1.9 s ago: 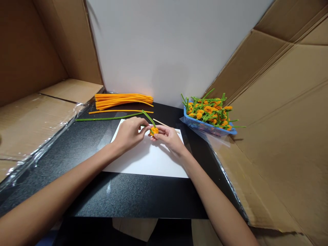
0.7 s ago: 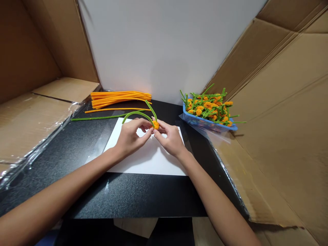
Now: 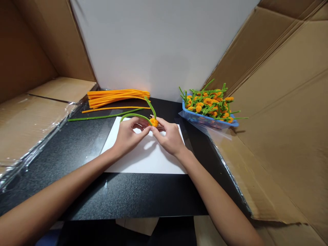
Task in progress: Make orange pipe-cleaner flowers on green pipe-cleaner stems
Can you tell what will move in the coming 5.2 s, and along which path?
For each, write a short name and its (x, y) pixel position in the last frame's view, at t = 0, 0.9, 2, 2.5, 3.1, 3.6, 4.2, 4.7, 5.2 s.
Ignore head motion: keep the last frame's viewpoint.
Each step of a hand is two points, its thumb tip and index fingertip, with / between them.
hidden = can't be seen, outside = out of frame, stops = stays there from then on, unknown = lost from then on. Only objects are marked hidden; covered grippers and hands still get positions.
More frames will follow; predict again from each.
left hand: (150, 128)/(149, 125) (154, 128)/(153, 122) (151, 129)/(154, 125) (150, 131)/(152, 128) (151, 131)/(150, 131) (152, 131)/(152, 131) (151, 132)/(153, 134) (150, 132)/(149, 131) (150, 131)/(149, 131)

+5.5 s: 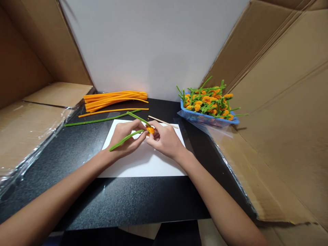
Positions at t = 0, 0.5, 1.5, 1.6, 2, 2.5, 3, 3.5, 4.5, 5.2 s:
left hand: (146, 132)/(145, 132) (147, 131)/(144, 132) (144, 125)/(143, 127) (144, 125)/(144, 127) (146, 125)/(147, 126) (146, 125)/(146, 128) (143, 125)/(144, 128) (149, 131)/(147, 129) (145, 127)/(147, 127) (143, 128)/(146, 130)
right hand: (150, 137)/(145, 129) (150, 135)/(144, 127) (148, 126)/(146, 124) (148, 125)/(146, 124) (149, 123)/(148, 122) (149, 123)/(150, 123) (148, 124)/(149, 124) (150, 124)/(149, 122) (151, 123)/(150, 116) (145, 124)/(143, 122)

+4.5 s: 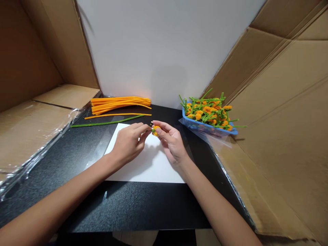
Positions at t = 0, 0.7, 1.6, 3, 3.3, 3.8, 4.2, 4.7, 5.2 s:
orange pipe-cleaner flower with green stem: (155, 130) (155, 132) (154, 133) (151, 137) (155, 134) (152, 136) (155, 134) (160, 126) (157, 129)
left hand: (149, 132)/(151, 133) (147, 134)/(149, 136) (140, 135)/(143, 138) (136, 136)/(139, 139) (139, 135)/(138, 139) (132, 132)/(129, 138) (133, 108)/(136, 102) (164, 130)/(158, 126) (159, 130)/(156, 127)
right hand: (155, 129)/(154, 123) (150, 130)/(147, 128) (154, 127)/(153, 133) (154, 138)/(152, 140) (158, 135)/(155, 138) (154, 138)/(153, 141) (153, 133)/(152, 136) (163, 126)/(162, 127) (158, 128)/(156, 128)

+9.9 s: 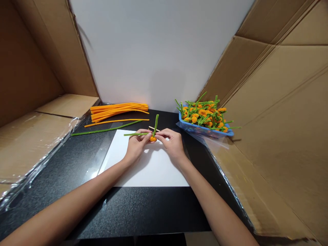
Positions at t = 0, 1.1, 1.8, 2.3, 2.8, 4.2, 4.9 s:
left hand: (154, 133)/(151, 132) (155, 138)/(155, 137) (156, 135)/(153, 135) (155, 135)/(152, 134) (154, 142)/(159, 141) (153, 137)/(153, 137) (151, 136)/(151, 138)
right hand: (155, 135)/(154, 135) (154, 134)/(157, 142) (156, 134)/(156, 136) (156, 133)/(156, 133) (157, 134)/(158, 134) (155, 135)/(153, 133) (156, 134)/(152, 135)

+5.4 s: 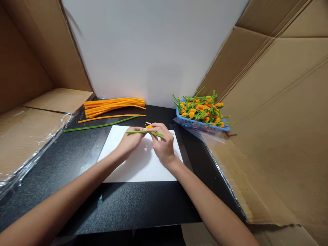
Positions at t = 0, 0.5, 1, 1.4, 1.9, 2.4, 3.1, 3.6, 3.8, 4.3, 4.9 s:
left hand: (145, 133)/(144, 136) (142, 132)/(144, 132) (144, 128)/(139, 128) (149, 128)/(146, 127) (153, 131)/(150, 129) (152, 132)/(148, 130) (151, 132)/(147, 128) (150, 131)/(144, 124) (149, 131)/(145, 126) stops
right hand: (152, 132)/(145, 132) (148, 131)/(146, 131) (148, 129)/(147, 130) (152, 129)/(153, 128) (153, 128)/(151, 127) (153, 129)/(149, 124) (152, 129)/(146, 126) (150, 131)/(144, 128) (150, 131)/(143, 128) (151, 132)/(145, 133) (150, 132)/(148, 135)

